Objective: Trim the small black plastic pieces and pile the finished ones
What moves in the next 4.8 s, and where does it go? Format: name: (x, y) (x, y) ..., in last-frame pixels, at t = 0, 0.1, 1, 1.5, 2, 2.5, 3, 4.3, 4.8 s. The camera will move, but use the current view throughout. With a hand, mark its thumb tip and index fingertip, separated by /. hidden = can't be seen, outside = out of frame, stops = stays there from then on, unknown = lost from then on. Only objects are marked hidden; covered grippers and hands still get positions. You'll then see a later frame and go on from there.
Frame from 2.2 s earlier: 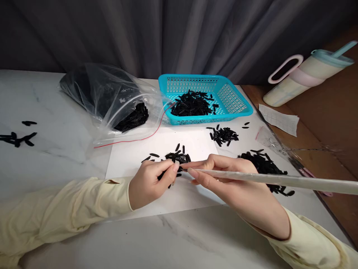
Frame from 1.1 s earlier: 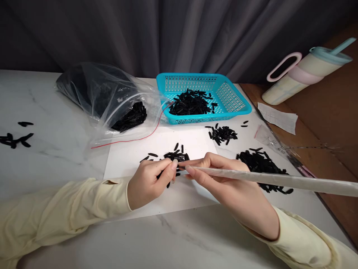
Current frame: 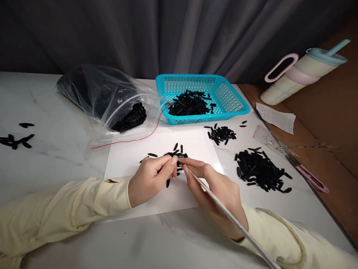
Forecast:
white craft knife: (227, 212) (228, 209) (263, 157) (238, 147) (221, 149) (235, 146) (260, 158) (267, 165) (260, 158)
small black plastic piece: (179, 161) (179, 161) (181, 165) (181, 166) (182, 169) (182, 170) (180, 167) (181, 168) (182, 169)
left hand: (176, 159)/(172, 178) (175, 159)/(171, 179) (175, 163)/(170, 182) (174, 163)/(171, 182) (175, 166)/(171, 186) (175, 166)/(169, 187) (175, 160)/(169, 182) (176, 161)/(165, 183) (176, 164)/(167, 184)
right hand: (188, 172)/(184, 175) (190, 168)/(186, 169) (193, 164)/(202, 179) (191, 160)/(192, 167) (192, 164)/(191, 165) (192, 164)/(194, 168) (191, 167)/(198, 178) (189, 171)/(204, 183) (189, 168)/(203, 180)

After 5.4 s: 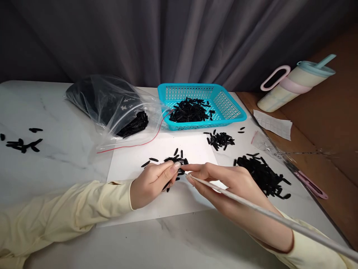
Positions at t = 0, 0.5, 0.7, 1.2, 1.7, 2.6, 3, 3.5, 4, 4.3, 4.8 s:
white craft knife: (260, 210) (266, 213) (262, 190) (262, 195) (261, 195) (219, 217) (238, 210) (263, 188) (261, 199) (245, 215) (212, 220)
left hand: (177, 165)/(171, 186) (182, 181)/(183, 195) (181, 181)/(184, 195) (180, 181)/(184, 194) (179, 181)/(184, 194) (178, 173)/(168, 188) (179, 174)/(183, 187) (179, 176)/(182, 191) (177, 179)/(167, 193) (177, 178)/(167, 192) (177, 173)/(169, 188)
right hand: (191, 178)/(195, 192) (201, 179)/(188, 182) (199, 174)/(200, 184) (196, 181)/(202, 194) (195, 179)/(204, 194) (194, 187)/(181, 177) (194, 174)/(189, 176) (195, 173)/(200, 188) (193, 177)/(194, 189) (194, 179)/(193, 191) (191, 185)/(180, 174)

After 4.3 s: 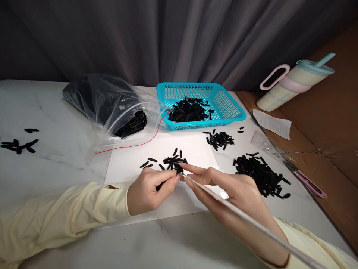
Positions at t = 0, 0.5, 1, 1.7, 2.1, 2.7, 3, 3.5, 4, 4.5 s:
white craft knife: (246, 217) (212, 222) (204, 222) (248, 203) (235, 145) (242, 149) (246, 150) (251, 151) (254, 152) (243, 152)
left hand: (176, 178)/(165, 193) (177, 173)/(168, 189) (176, 171)/(166, 187) (179, 173)/(179, 187) (181, 178)/(186, 189) (179, 168)/(173, 183) (181, 170)/(173, 185) (180, 171)/(171, 186) (180, 171)/(173, 185) (178, 169)/(171, 186)
right hand: (193, 179)/(193, 192) (190, 186)/(179, 174) (191, 183)/(179, 182) (194, 166)/(194, 171) (197, 163)/(203, 170) (195, 165)/(202, 170) (195, 165)/(204, 171) (194, 167)/(206, 176) (194, 169)/(203, 176) (194, 169)/(196, 172)

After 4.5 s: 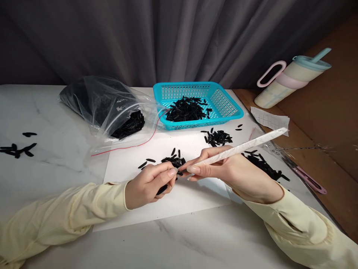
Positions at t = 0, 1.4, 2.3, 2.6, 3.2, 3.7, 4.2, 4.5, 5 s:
white craft knife: (238, 149) (260, 183) (244, 209) (259, 165) (259, 210) (204, 218) (236, 193) (216, 196) (201, 182)
small black plastic piece: (180, 173) (178, 174) (178, 169) (178, 170) (177, 170) (176, 166) (180, 174) (182, 175) (186, 180)
left hand: (176, 169)/(169, 186) (176, 169)/(164, 188) (175, 166)/(168, 184) (174, 167)/(166, 183) (173, 164)/(167, 181) (173, 160)/(168, 178) (179, 169)/(170, 188) (178, 170)/(172, 189) (180, 181)/(179, 195)
right hand: (190, 168)/(193, 171) (189, 176)/(201, 191) (188, 173)/(184, 177) (187, 170)/(204, 180) (188, 178)/(192, 189) (189, 180)/(180, 184) (195, 162)/(190, 161) (201, 168)/(193, 165) (191, 183)/(192, 186)

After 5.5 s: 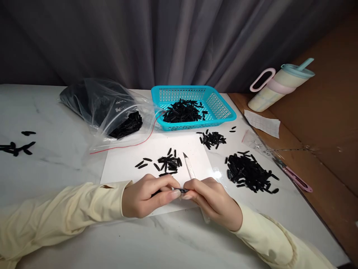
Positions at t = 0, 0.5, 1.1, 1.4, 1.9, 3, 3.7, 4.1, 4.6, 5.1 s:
small black plastic piece: (183, 191) (181, 192) (181, 194) (181, 194) (196, 173) hidden hidden hidden hidden hidden
left hand: (176, 192)/(176, 199) (176, 183)/(172, 199) (177, 187)/(170, 202) (177, 184)/(171, 202) (178, 171)/(176, 184) (162, 141)/(158, 154) (160, 159)/(175, 156) (163, 153)/(179, 151) (186, 161)/(182, 143) (176, 171)/(182, 163)
right hand: (189, 192)/(189, 200) (188, 192)/(186, 202) (186, 191)/(180, 200) (188, 192)/(182, 205) (205, 180)/(204, 188) (185, 143)/(182, 147) (192, 166)/(185, 154) (193, 166)/(185, 156) stops

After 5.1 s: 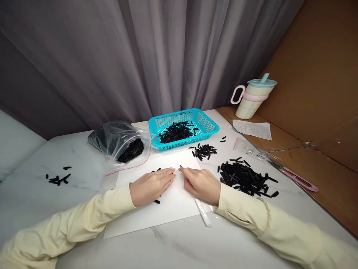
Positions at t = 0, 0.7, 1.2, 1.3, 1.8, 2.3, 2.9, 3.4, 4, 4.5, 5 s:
handful of black plastic pieces: hidden hidden (155, 173) (154, 172) (156, 161) (161, 165) (154, 137) (149, 139) (139, 177) (143, 189) (148, 203)
small black plastic piece: hidden hidden hidden hidden hidden hidden hidden hidden (159, 199) (161, 195) (161, 189)
left hand: (170, 183)/(177, 177) (177, 184)/(178, 170) (181, 183)/(174, 185) (182, 183)/(173, 187) (164, 145)/(161, 153) (169, 153)/(164, 154) (163, 130)/(153, 130) (154, 129)/(149, 131) (147, 158)/(142, 175) (155, 174)/(142, 187) (161, 182)/(156, 203)
right hand: (186, 179)/(179, 171) (186, 179)/(180, 171) (186, 179)/(179, 171) (187, 179)/(179, 171) (186, 178)/(180, 171) (156, 190)/(167, 178) (160, 165)/(170, 166) (161, 186)/(162, 190) (159, 194)/(161, 189) (162, 190)/(166, 195) (158, 188)/(165, 189)

